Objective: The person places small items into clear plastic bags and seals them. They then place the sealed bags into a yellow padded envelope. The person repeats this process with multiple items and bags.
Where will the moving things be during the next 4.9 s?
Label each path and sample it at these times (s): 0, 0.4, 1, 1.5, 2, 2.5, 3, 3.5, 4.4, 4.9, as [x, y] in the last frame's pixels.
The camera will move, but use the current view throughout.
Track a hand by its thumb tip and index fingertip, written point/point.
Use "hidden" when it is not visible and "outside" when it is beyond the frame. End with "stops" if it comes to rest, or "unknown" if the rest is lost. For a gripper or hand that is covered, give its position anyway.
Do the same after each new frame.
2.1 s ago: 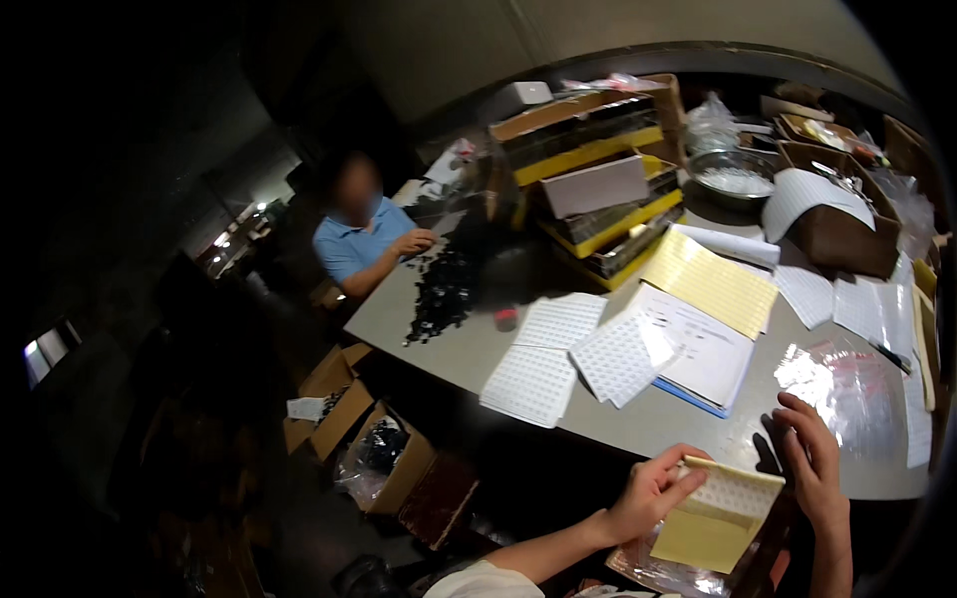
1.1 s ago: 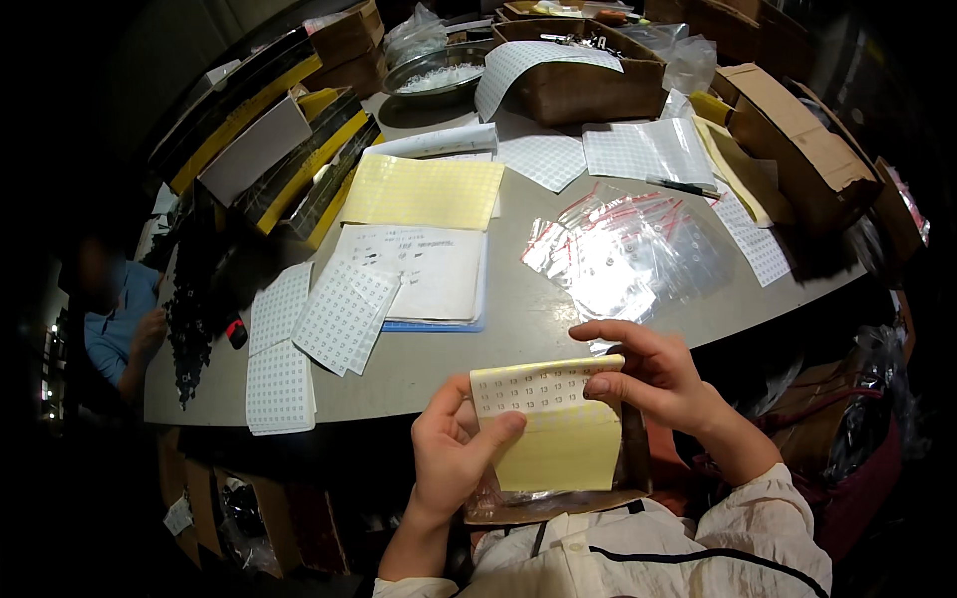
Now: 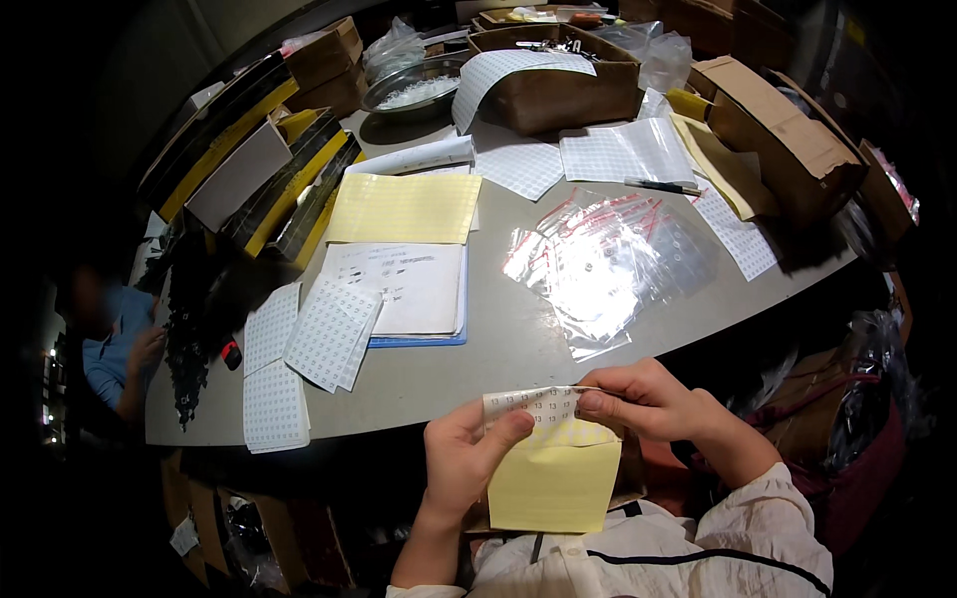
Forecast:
yellow-backed number sticker sheet: [550, 457] [549, 444] [558, 447] [520, 415] [567, 440] [558, 435] [546, 424] [534, 424] [511, 425] [501, 458]
clear zip bag with red stripe: [595, 317] [595, 317] [595, 317] [595, 317] [531, 324] [524, 337] [530, 345] [537, 356] [514, 363] [514, 375]
left hand: [528, 416]/[526, 404] [536, 410]/[531, 401] [536, 390]/[530, 385] [486, 370]/[481, 373] [561, 445]/[567, 429] [546, 443]/[553, 424] [535, 424]/[537, 410] [534, 429]/[548, 406] [504, 435]/[502, 416] [512, 424]/[508, 410]
right hand: [586, 407]/[563, 403] [576, 409]/[567, 383] [583, 393]/[573, 369] [625, 322]/[603, 292] [565, 344]/[557, 332] [560, 338]/[558, 328] [565, 342]/[561, 328] [559, 354]/[560, 332] [532, 323]/[520, 301] [517, 325]/[488, 316]

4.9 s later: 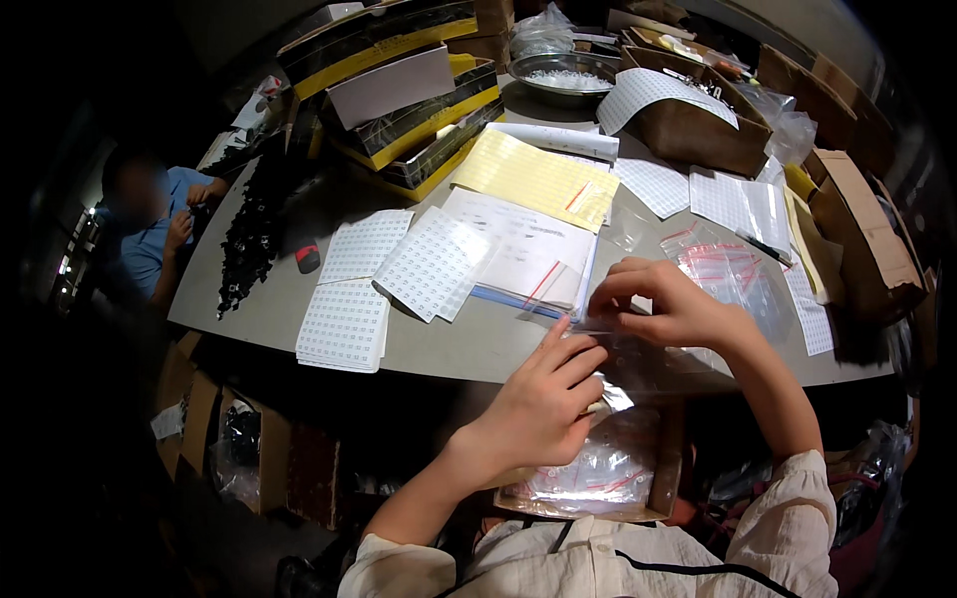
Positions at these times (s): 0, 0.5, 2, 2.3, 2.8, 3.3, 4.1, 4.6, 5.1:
yellow-backed number sticker sheet: [560, 443] [536, 466] [550, 459] [543, 458] [625, 458] [602, 451] [616, 468] [605, 462] [633, 431]
clear zip bag with red stripe: [607, 366] [651, 341] [677, 392] [667, 402] hidden hidden hidden hidden hidden
clear zip bag with red stripe: hidden hidden hidden hidden hidden hidden [679, 339] [679, 339] [660, 314]
left hand: [584, 413]/[589, 398] [605, 415]/[612, 389] [636, 455]/[632, 440] [629, 458]/[626, 441] [620, 457]/[616, 433] [591, 430]/[592, 411] [596, 417]/[595, 409] [587, 405]/[587, 398] [634, 400]/[635, 390]
right hand: [618, 323]/[595, 306] [620, 294]/[620, 284] [677, 406]/[675, 382] [674, 411]/[666, 394] [683, 417]/[673, 409] [647, 431]/[645, 401] [653, 431]/[641, 420] [661, 425]/[661, 410] [674, 317]/[677, 313]

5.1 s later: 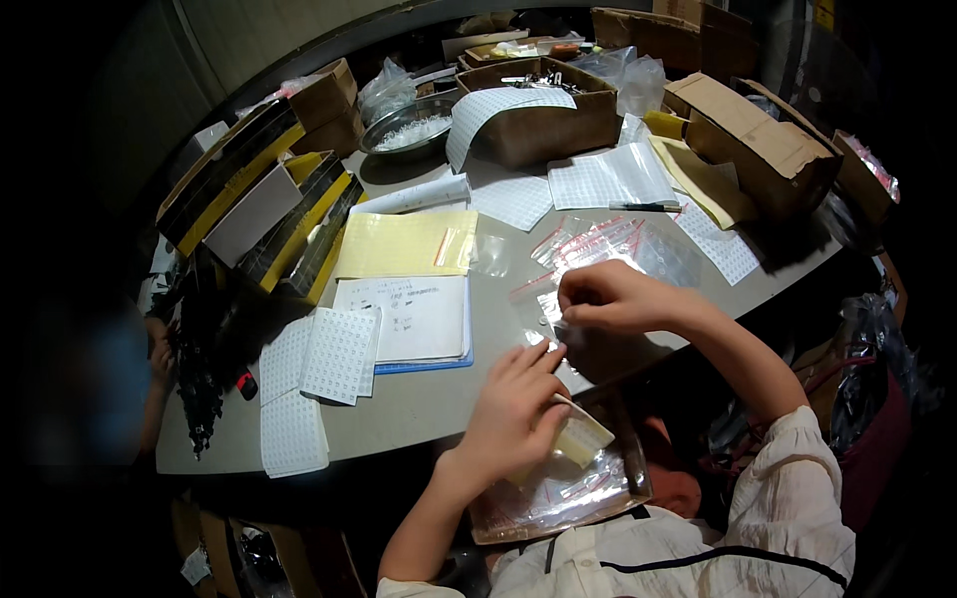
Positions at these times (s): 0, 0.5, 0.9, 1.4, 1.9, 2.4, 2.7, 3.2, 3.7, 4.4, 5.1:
yellow-backed number sticker sheet: [571, 437] [579, 436] [583, 437] [546, 479] [557, 511] [554, 447] [568, 444] [561, 444] [564, 437] [574, 455] [568, 458]
clear zip bag with red stripe: [473, 253] [478, 250] [486, 230] [488, 336] [579, 463] hidden hidden hidden hidden hidden hidden
clear zip bag with red stripe: [553, 321] [559, 339] [550, 338] [504, 382] [575, 473] hidden hidden hidden hidden hidden hidden
clear zip bag with red stripe: hidden hidden hidden hidden [580, 322] [580, 322] [580, 322] [580, 322] [580, 322] [567, 352] [571, 358]
left hand: [561, 409]/[557, 399] [571, 412]/[566, 402] [572, 413]/[567, 403] [531, 459]/[529, 447] [544, 488]/[536, 486] [528, 398]/[524, 409] [537, 389]/[524, 410] [529, 380]/[521, 399] [547, 411]/[538, 408] [566, 432]/[555, 426] [555, 438]/[544, 432]
right hand: [568, 318]/[572, 312] [517, 285]/[521, 267] [498, 232]/[493, 219] [514, 334]/[512, 322] [623, 444]/[612, 434] [576, 403]/[575, 383] [577, 395]/[568, 377] [590, 399]/[574, 376] [585, 346]/[578, 338] [607, 358]/[600, 351] [603, 393]/[614, 339]

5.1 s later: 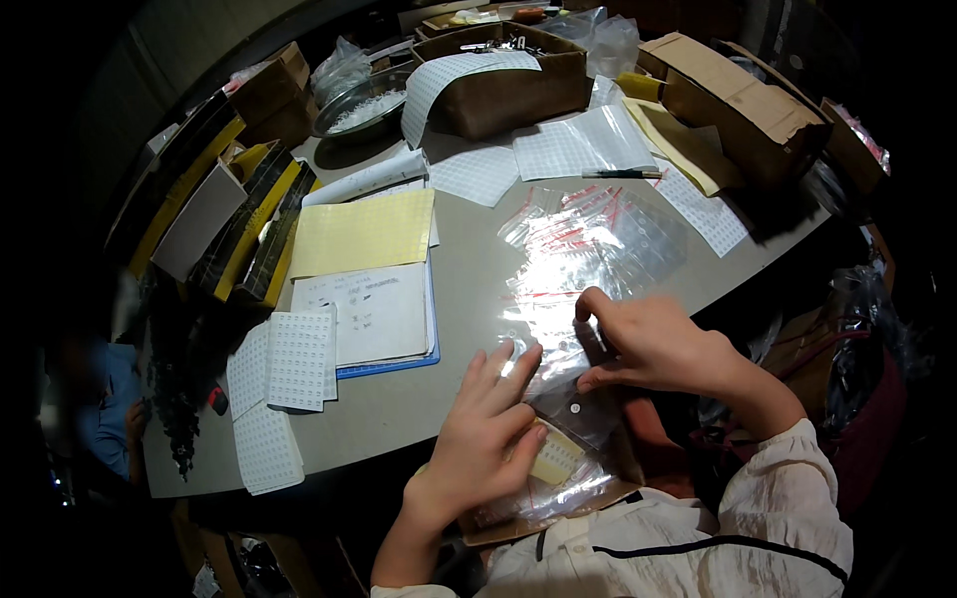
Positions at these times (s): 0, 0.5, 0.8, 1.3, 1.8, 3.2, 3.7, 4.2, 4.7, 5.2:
yellow-backed number sticker sheet: [552, 454] [546, 455] [517, 465] [516, 452] [513, 451] [506, 450] [539, 489] [543, 454] stops
clear zip bag with red stripe: [547, 347] [539, 344] [510, 345] [484, 344] [481, 339] [490, 345] [550, 411] [599, 465] hidden hidden
clear zip bag with red stripe: hidden hidden hidden hidden hidden hidden [557, 332] [557, 332] [557, 332] [543, 358]
left hand: [536, 433]/[524, 427] [530, 433]/[517, 430] [503, 437]/[491, 433] [484, 417]/[480, 415] [492, 402]/[490, 406] [497, 417]/[489, 419] [515, 477]/[500, 482] [521, 437]/[515, 429] [522, 444]/[510, 448] [521, 453]/[510, 456]
right hand: [585, 382]/[594, 321] [591, 339]/[583, 321] [588, 358]/[585, 309] [559, 410]/[541, 385] [528, 400]/[518, 384] [507, 341]/[515, 318] [592, 410]/[567, 363] [566, 409]/[556, 385] [605, 347]/[592, 315] [554, 349]/[557, 326]

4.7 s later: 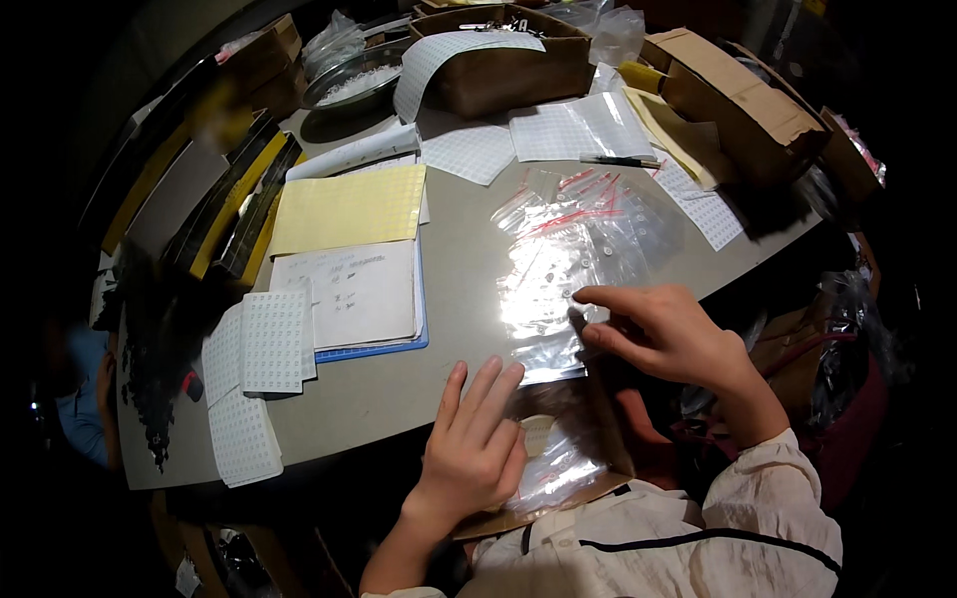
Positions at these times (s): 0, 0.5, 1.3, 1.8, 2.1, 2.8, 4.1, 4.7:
yellow-backed number sticker sheet: [534, 438] [534, 440] [471, 479] [492, 458] [508, 469] [485, 452] [536, 428] [552, 471]
clear zip bag with red stripe: [544, 338] [537, 343] [524, 413] hidden hidden hidden hidden hidden
clear zip bag with red stripe: hidden hidden [536, 328] [536, 328] [536, 328] [521, 342] hidden hidden
left hand: [513, 432]/[501, 436] [511, 442]/[500, 445] [404, 467]/[413, 463] [436, 419]/[436, 411] [443, 416]/[444, 413] [421, 434]/[420, 429] [486, 418]/[491, 420] [518, 422]/[527, 420]
right hand: [601, 334]/[588, 301] [548, 335]/[552, 310] [570, 397]/[559, 379] [546, 401]/[542, 382] [561, 395]/[548, 380] [550, 365]/[542, 342] [572, 387]/[549, 344] [556, 430]/[543, 418]

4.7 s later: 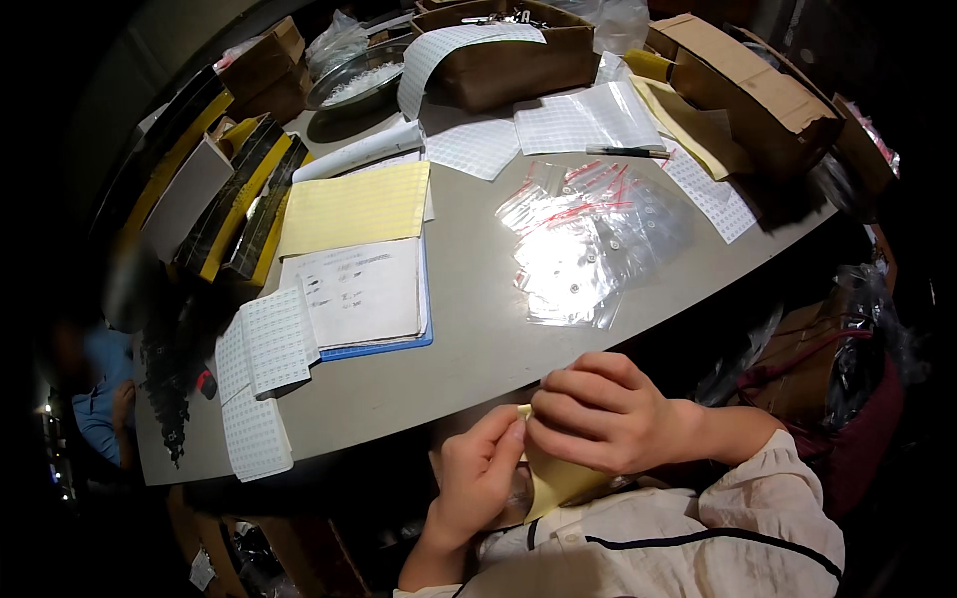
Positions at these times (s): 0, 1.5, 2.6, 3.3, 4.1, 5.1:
yellow-backed number sticker sheet: [553, 471] [520, 457] [571, 457] [558, 470] [569, 441] [567, 447]
clear zip bag with red stripe: hidden [560, 287] [560, 287] [560, 287] [560, 287] [556, 322]
left hand: [521, 421]/[531, 419] [445, 455]/[461, 446] [493, 431]/[490, 380] [536, 420]/[530, 413] [521, 401]/[511, 398] [551, 421]/[552, 409]
right hand: [558, 430]/[544, 419] [592, 411]/[575, 381] [641, 418]/[581, 428] [572, 415]/[570, 395] [609, 346]/[590, 315] [587, 327]/[598, 288]

